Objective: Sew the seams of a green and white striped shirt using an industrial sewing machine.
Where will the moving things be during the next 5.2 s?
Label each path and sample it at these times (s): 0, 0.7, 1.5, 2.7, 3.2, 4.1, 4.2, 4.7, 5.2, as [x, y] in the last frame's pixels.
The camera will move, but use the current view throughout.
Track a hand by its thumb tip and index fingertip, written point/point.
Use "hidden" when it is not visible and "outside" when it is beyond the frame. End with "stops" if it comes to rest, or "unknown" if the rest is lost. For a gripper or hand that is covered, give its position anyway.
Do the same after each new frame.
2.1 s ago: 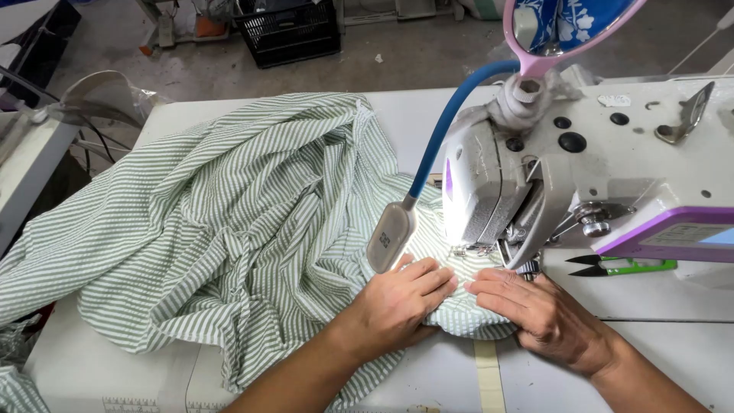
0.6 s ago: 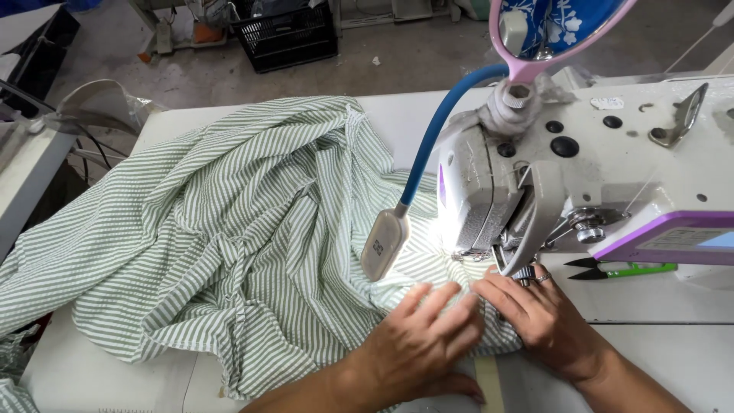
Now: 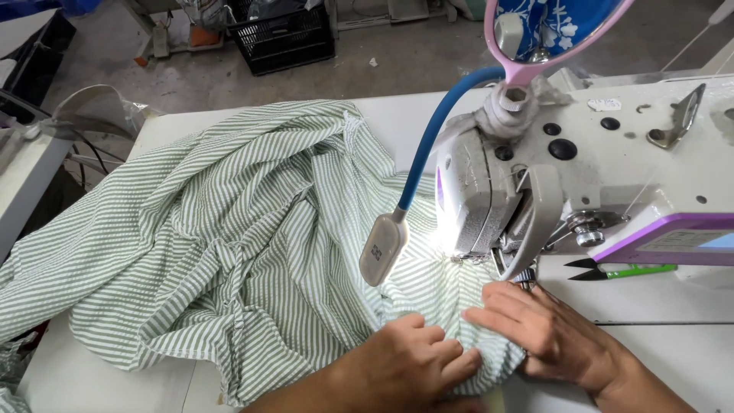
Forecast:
green and white striped shirt: [259, 247] [261, 239] [262, 233] [228, 274] [233, 274] [237, 276] [234, 271] [236, 294] [248, 265]
left hand: [488, 403]/[462, 364] [455, 333]/[431, 288] [436, 304]/[418, 246] [454, 321]/[464, 302] [463, 329]/[466, 307] [457, 344]/[456, 293] [412, 305]/[425, 285] outside/[462, 357] [455, 336]/[429, 312]
right hand: [507, 366]/[468, 313] [536, 348]/[479, 324] [526, 308]/[470, 282] [456, 329]/[488, 293] [460, 311]/[476, 296] [491, 348]/[479, 317] [499, 359]/[475, 342] [514, 371]/[474, 344] [530, 359]/[487, 337]

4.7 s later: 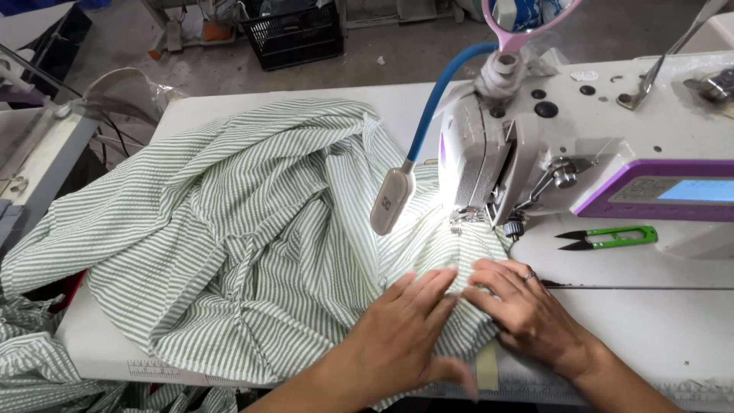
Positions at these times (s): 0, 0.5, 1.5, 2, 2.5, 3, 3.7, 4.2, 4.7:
green and white striped shirt: [259, 239] [270, 215] [274, 196] [275, 197] [277, 194] [276, 196] [270, 192] [271, 210] [275, 201]
left hand: [476, 387]/[455, 291] [449, 274]/[427, 259] [429, 242]/[436, 215] [433, 253]/[437, 237] [431, 252]/[433, 239] [428, 245]/[431, 225] [425, 237]/[439, 217] [473, 339]/[461, 323] [450, 271]/[424, 263]
right hand: [501, 315]/[466, 289] [515, 300]/[477, 281] [516, 271]/[463, 243] [512, 288]/[465, 265] [517, 278]/[467, 262] [517, 257]/[466, 241] [509, 250]/[481, 227] [490, 283]/[468, 280] [518, 282]/[467, 275]

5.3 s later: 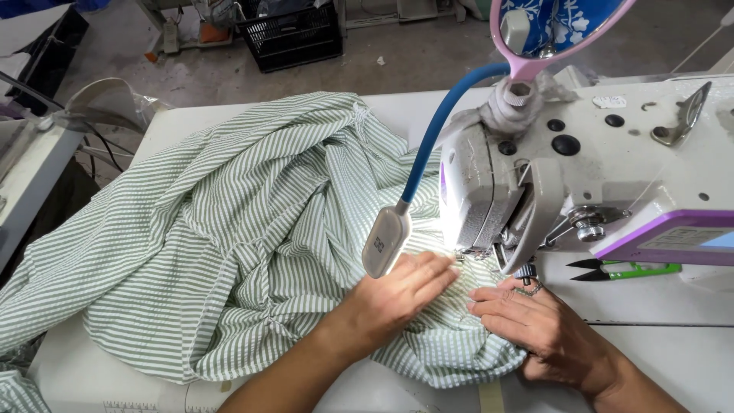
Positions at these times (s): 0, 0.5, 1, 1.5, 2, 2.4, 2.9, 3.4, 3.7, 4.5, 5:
left hand: [417, 286]/[455, 268] [439, 305]/[441, 288] [437, 301]/[437, 278] [431, 283]/[428, 247] [451, 307]/[444, 307] [459, 329]/[444, 348] [464, 370]/[462, 288] [455, 363]/[447, 290] [457, 346]/[445, 279] [459, 312]/[460, 308] [439, 290]/[434, 298]
right hand: [537, 332]/[476, 320] [540, 345]/[478, 321] [520, 345]/[472, 305] [533, 316]/[478, 291] [528, 309]/[477, 291] [521, 311]/[474, 287] [520, 342]/[476, 314] [528, 343]/[475, 311] [524, 330]/[478, 306] [523, 305]/[472, 287] [513, 306]/[472, 288]

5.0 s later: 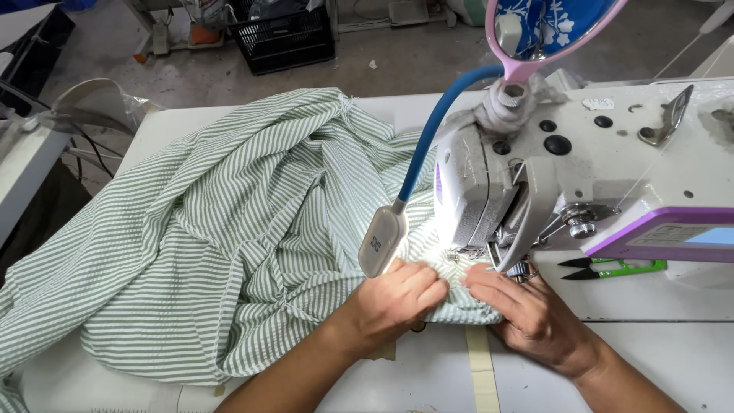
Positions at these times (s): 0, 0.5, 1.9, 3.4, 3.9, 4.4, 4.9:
green and white striped shirt: [252, 233] [250, 231] [254, 225] [262, 220] [263, 218] [265, 214] [260, 228]
left hand: [438, 287]/[432, 296] [417, 262]/[430, 268] [434, 253]/[430, 245] [446, 312]/[438, 258] [422, 299]/[433, 246] [400, 264]/[412, 268] [460, 372]/[463, 276]
right hand: [509, 303]/[469, 286] [510, 306]/[470, 288] [485, 265]/[491, 274] [491, 307]/[469, 284] [509, 288]/[471, 272] [482, 292]/[470, 267] [506, 347]/[466, 309]

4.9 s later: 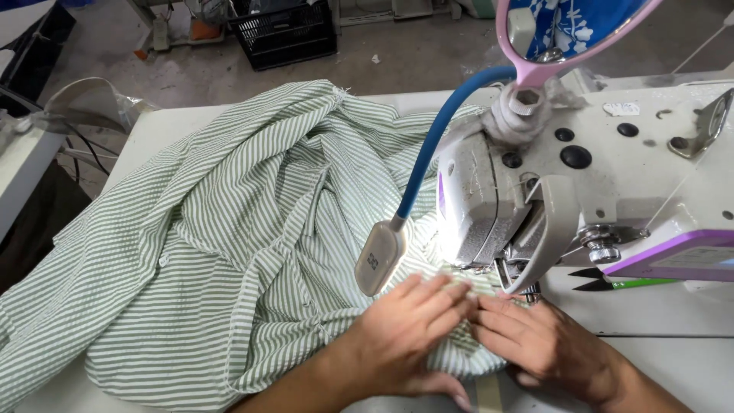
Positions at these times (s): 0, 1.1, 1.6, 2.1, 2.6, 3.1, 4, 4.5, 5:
green and white striped shirt: [255, 241] [260, 235] [260, 249] [262, 245] [264, 242] [265, 247] [269, 237] [264, 243] [260, 266]
left hand: [468, 406]/[471, 298] [443, 352]/[435, 287] outside/[466, 372] [457, 400]/[447, 302] [455, 376]/[444, 285] [474, 373]/[464, 394] [478, 363]/[445, 297] [462, 332]/[437, 267] [377, 385]/[375, 395]
right hand: [515, 368]/[473, 328] [529, 302]/[480, 293] [520, 336]/[485, 326] [532, 351]/[489, 331] [533, 329]/[475, 300] [501, 331]/[471, 309] [521, 346]/[486, 330] [529, 310]/[478, 299] [543, 328]/[489, 311]

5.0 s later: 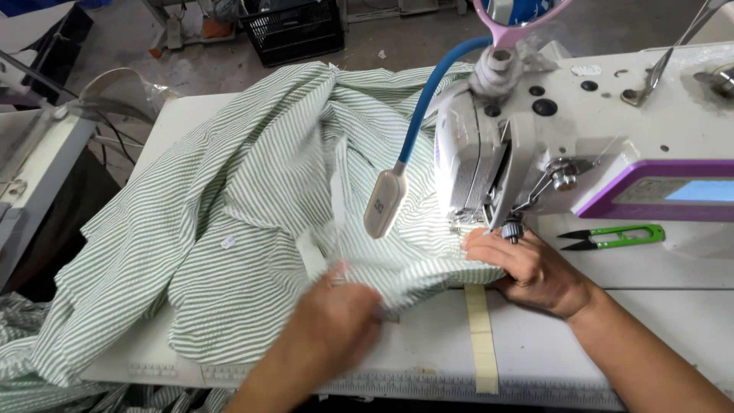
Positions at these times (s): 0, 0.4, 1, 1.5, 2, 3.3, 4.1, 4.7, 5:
green and white striped shirt: [271, 216] [263, 250] [277, 239] [278, 233] [276, 226] [267, 232] [274, 235] [277, 226] [279, 228]
left hand: [372, 311]/[369, 317] [462, 360]/[450, 359] [438, 291]/[424, 271] [444, 308]/[445, 258] [440, 290]/[437, 241] [416, 338]/[418, 349] [429, 298]/[427, 267] [426, 282]/[416, 268] [442, 297]/[427, 251]
right hand: [517, 270]/[470, 254] [471, 311]/[452, 305] [513, 306]/[465, 291] [515, 300]/[475, 289] [519, 284]/[470, 275] [490, 265]/[458, 258] [504, 302]/[467, 298] [510, 290]/[469, 283] [515, 294]/[469, 277]

